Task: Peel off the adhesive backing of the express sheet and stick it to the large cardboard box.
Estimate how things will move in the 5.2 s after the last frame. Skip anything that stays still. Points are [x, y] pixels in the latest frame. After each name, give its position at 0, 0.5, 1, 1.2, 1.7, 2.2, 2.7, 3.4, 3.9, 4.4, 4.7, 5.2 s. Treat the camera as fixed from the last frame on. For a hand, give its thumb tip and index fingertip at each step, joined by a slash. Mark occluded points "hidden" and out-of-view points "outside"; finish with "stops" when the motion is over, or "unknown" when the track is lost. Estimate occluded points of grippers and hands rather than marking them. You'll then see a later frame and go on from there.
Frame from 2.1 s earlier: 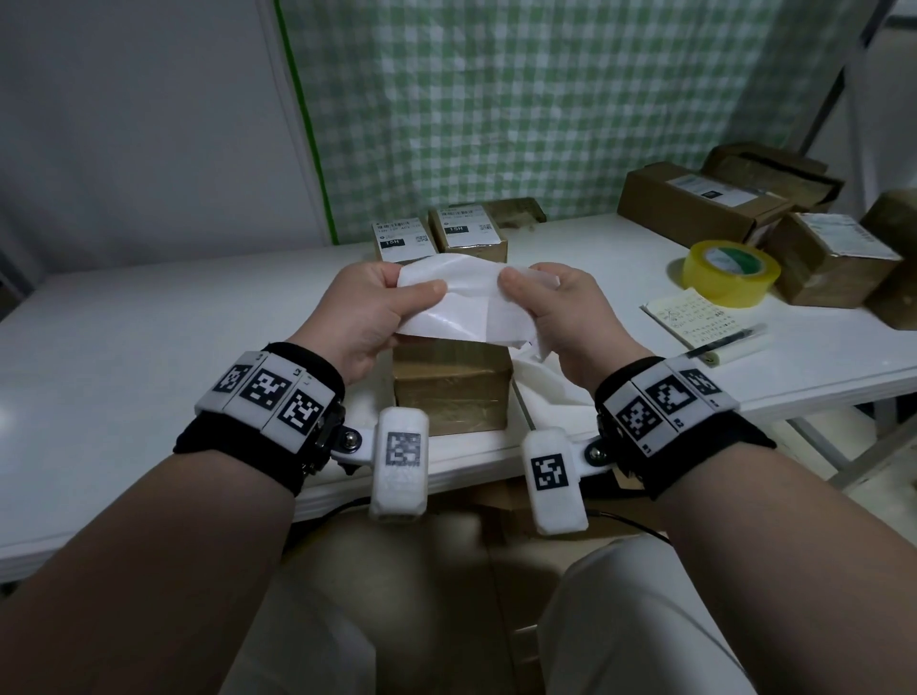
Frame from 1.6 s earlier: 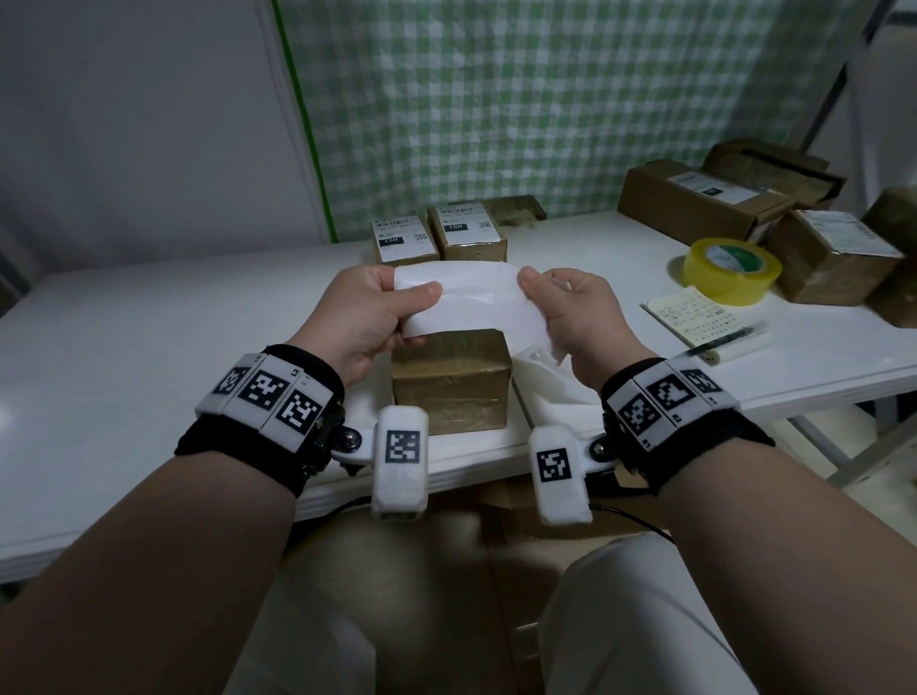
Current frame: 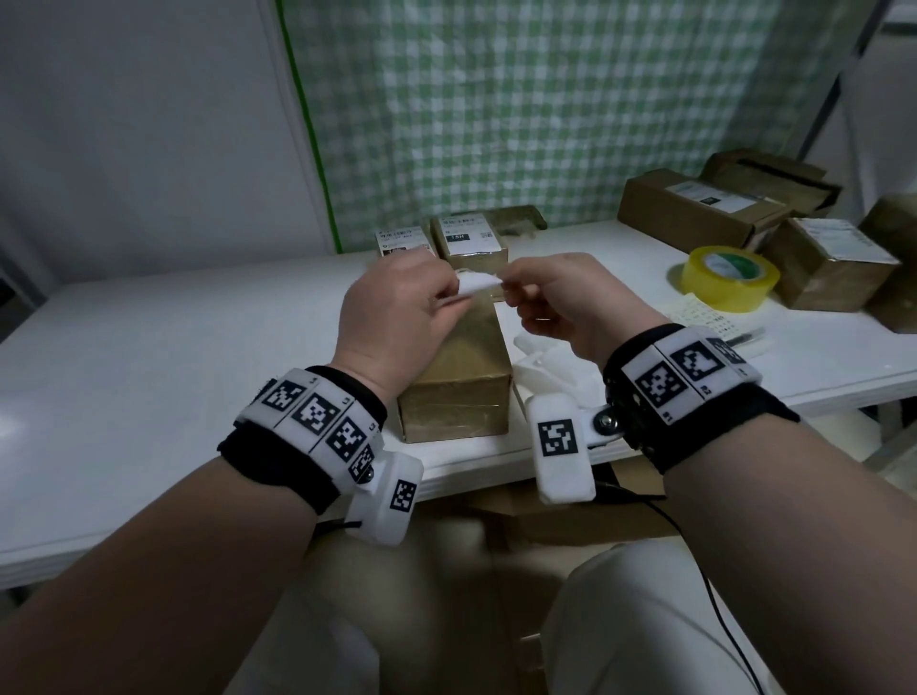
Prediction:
white printed shipping label: [474, 285] [469, 282] [456, 291] [450, 308] [449, 325] [450, 327] [445, 338] [418, 354] [399, 411] [415, 392] [424, 386] [433, 383]
large brown cardboard box: [457, 365] [457, 365] [457, 365] [457, 365] [457, 365] [457, 365] [441, 382] [431, 388] [446, 414] stops
left hand: [471, 297]/[445, 305] [474, 314]/[458, 300] [428, 332]/[430, 294] [425, 345]/[426, 304] [426, 357]/[426, 320] [424, 355]/[428, 319] [428, 351]/[414, 326] [446, 426]/[410, 325] [428, 461]/[406, 369] [426, 452]/[387, 328] [428, 450]/[389, 325] [427, 458]/[388, 327]
right hand: [495, 275]/[503, 287] [503, 296]/[509, 294] [485, 322]/[487, 297] [484, 343]/[497, 299] [484, 351]/[490, 317] [488, 349]/[490, 325] [476, 360]/[487, 344] [449, 295]/[460, 285] [386, 318]/[411, 287] [419, 305]/[445, 277] [437, 300]/[463, 275] [482, 288]/[508, 272]

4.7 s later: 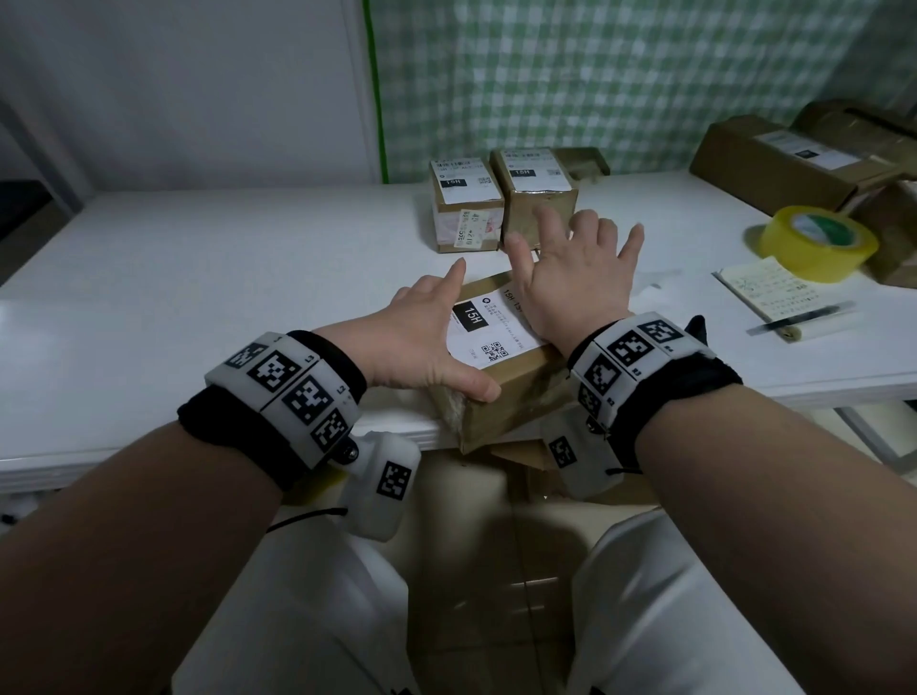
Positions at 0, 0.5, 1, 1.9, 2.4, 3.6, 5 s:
white printed shipping label: [497, 327] [507, 324] [507, 324] [524, 354] [542, 357] [563, 370] [563, 370]
large brown cardboard box: [523, 361] [525, 358] [536, 366] [531, 375] [547, 375] stops
left hand: [499, 394]/[458, 258] [499, 402]/[458, 259] [497, 424]/[475, 265] [499, 436]/[482, 261] [511, 384]/[523, 273] [544, 297]/[526, 241] [578, 364]/[541, 254]
right hand: [515, 235]/[541, 210] [567, 225]/[592, 211] [480, 244]/[492, 231] [598, 250]/[596, 266] [618, 291]/[608, 296] [627, 290]/[616, 305] [628, 310]/[616, 317]

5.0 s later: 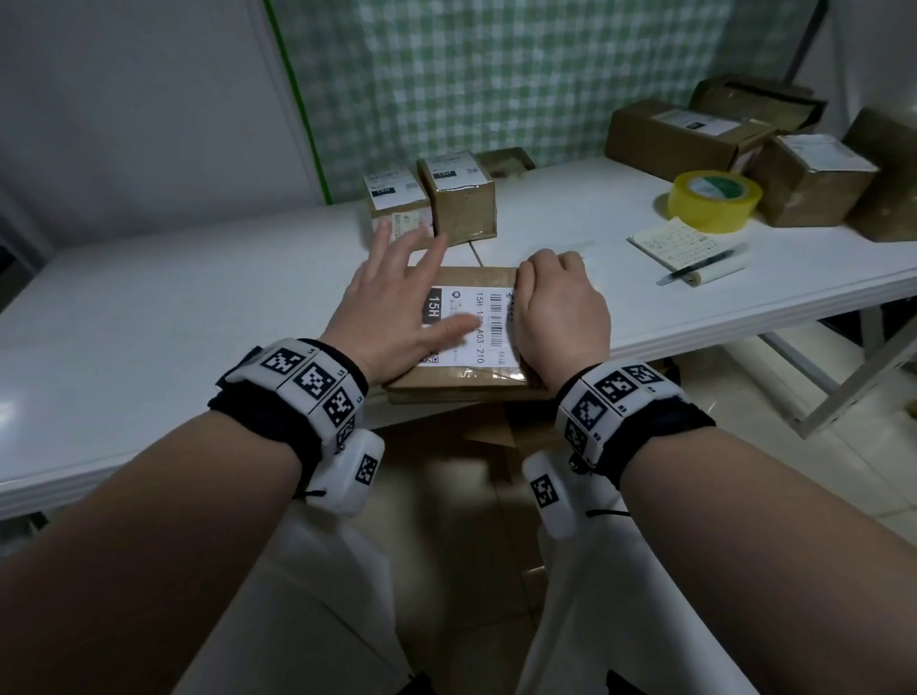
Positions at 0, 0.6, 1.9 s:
white printed shipping label: [467, 327] [451, 308] [335, 183]
large brown cardboard box: [467, 337] [461, 326] [344, 208]
left hand: [478, 314]/[443, 232] [443, 376]/[423, 235] [356, 200]/[328, 201]
right hand: [527, 269]/[525, 279] [522, 244]/[540, 234] [436, 233]/[437, 226]

